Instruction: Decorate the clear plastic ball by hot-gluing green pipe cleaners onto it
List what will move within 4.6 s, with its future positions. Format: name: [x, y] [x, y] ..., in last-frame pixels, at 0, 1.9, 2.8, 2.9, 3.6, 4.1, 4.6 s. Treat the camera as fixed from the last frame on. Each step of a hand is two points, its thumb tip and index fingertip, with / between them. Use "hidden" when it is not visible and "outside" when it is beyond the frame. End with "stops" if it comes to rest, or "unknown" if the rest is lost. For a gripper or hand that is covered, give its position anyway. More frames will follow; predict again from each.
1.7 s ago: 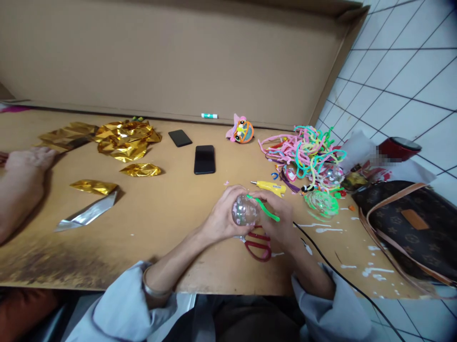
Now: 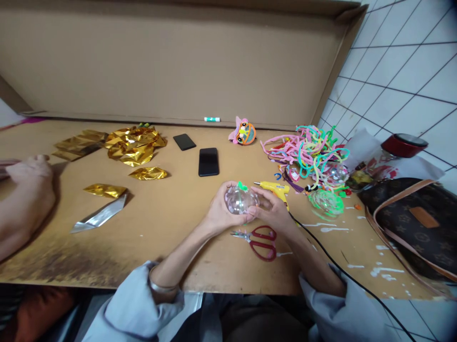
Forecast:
right hand: [247, 209]/[247, 189] [274, 191]/[284, 191] [277, 191]/[283, 190] [277, 192]/[283, 192] [278, 192]/[283, 193] stops

